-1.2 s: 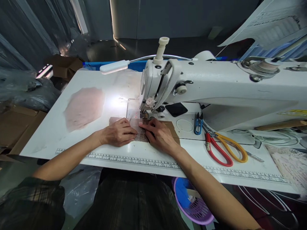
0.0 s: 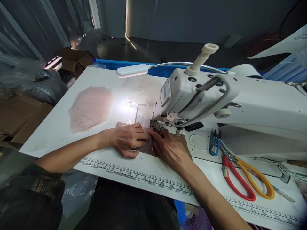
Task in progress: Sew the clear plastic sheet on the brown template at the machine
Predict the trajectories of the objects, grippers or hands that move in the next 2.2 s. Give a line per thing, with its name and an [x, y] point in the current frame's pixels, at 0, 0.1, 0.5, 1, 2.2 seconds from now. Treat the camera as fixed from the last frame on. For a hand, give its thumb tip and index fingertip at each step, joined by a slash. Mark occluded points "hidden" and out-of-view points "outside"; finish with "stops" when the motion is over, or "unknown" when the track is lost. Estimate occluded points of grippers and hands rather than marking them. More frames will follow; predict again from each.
clear plastic sheet: [145, 132] [145, 132] [146, 129] [145, 125] [143, 114]
left hand: [138, 152]/[142, 146] [138, 151]/[143, 145] [142, 147]/[143, 140] [143, 141]/[145, 133] [145, 138]/[144, 126]
right hand: [156, 141]/[149, 131] [157, 141]/[149, 131] [156, 139]/[149, 131] [156, 138]/[150, 131] [163, 132]/[165, 134]

